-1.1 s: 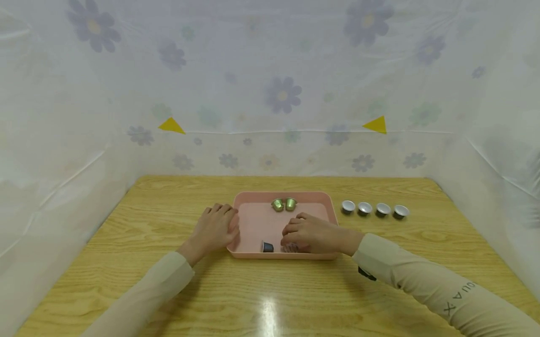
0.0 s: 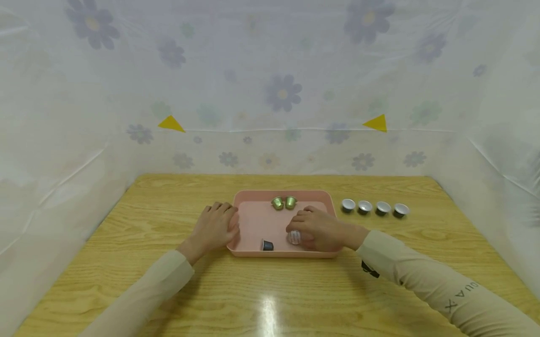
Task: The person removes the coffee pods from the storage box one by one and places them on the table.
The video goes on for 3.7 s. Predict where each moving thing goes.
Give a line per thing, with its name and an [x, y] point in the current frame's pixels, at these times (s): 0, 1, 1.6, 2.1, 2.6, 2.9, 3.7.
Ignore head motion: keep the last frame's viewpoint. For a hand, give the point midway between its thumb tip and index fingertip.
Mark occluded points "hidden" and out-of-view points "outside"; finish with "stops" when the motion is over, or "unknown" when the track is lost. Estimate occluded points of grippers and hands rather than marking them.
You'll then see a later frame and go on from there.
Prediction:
brown coffee pod with striped foil lid: [294, 238] [311, 225] [324, 215] [339, 212] [348, 213] [350, 216] [352, 220]
right hand: [295, 238] [312, 226] [326, 217] [339, 214] [350, 216] [352, 218] [353, 222]

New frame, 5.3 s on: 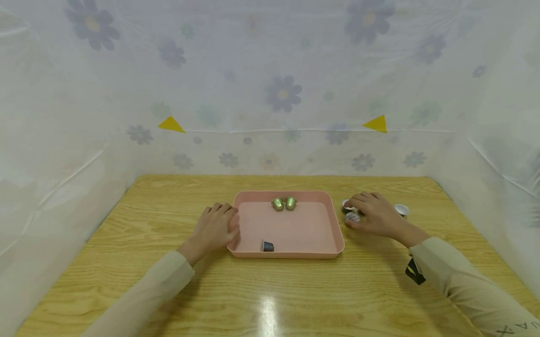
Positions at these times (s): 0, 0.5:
right hand: [348, 216] [334, 218]

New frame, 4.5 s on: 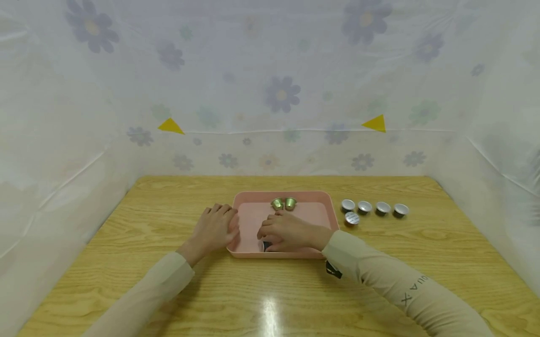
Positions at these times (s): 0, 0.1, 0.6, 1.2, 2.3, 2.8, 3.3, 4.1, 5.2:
black coffee pod with silver lid: [267, 245] [267, 245] [267, 243] [266, 242] [269, 239] [274, 234] [284, 229] [303, 222] [335, 211]
right hand: [265, 247] [265, 247] [266, 246] [265, 246] [266, 242] [270, 237] [282, 230] [304, 224] [336, 214]

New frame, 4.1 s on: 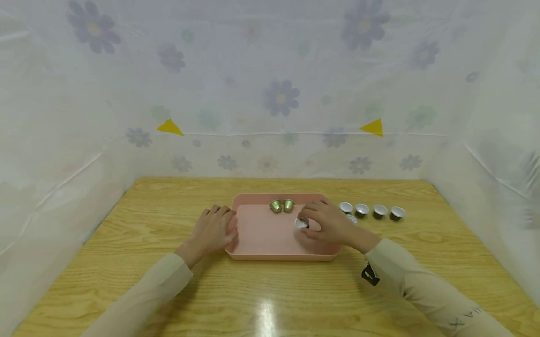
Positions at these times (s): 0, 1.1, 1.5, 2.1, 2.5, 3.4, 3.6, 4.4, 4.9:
black coffee pod with silver lid: [302, 224] [333, 213] [346, 213] [361, 217] [366, 220] stops
right hand: [303, 226] [334, 216] [347, 216] [364, 219] [369, 222] stops

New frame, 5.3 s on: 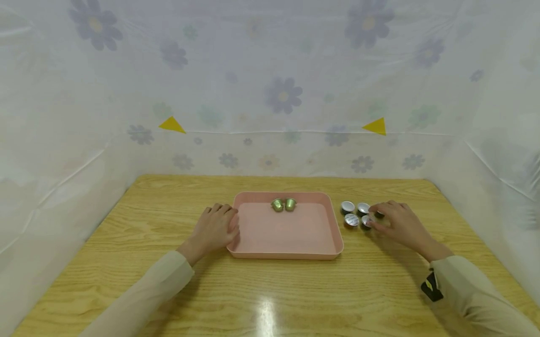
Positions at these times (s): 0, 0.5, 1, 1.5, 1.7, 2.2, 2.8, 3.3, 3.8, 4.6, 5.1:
right hand: [372, 219] [359, 215] [339, 214] [322, 214] [318, 214] [308, 209] [301, 206] [297, 203] stops

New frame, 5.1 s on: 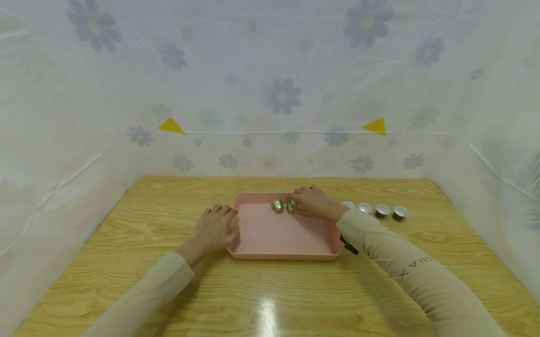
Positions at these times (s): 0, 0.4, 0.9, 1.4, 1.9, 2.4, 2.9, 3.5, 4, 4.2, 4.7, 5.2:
metallic green coffee pod: [291, 206] [293, 208] [293, 208] [294, 209] [295, 210] [296, 210] [296, 214] [295, 214] [296, 216] [297, 216] [301, 213] [308, 211]
right hand: [294, 206] [295, 208] [294, 208] [295, 208] [297, 210] [298, 212] [298, 214] [295, 218] [296, 219] [296, 218] [301, 214] [306, 212]

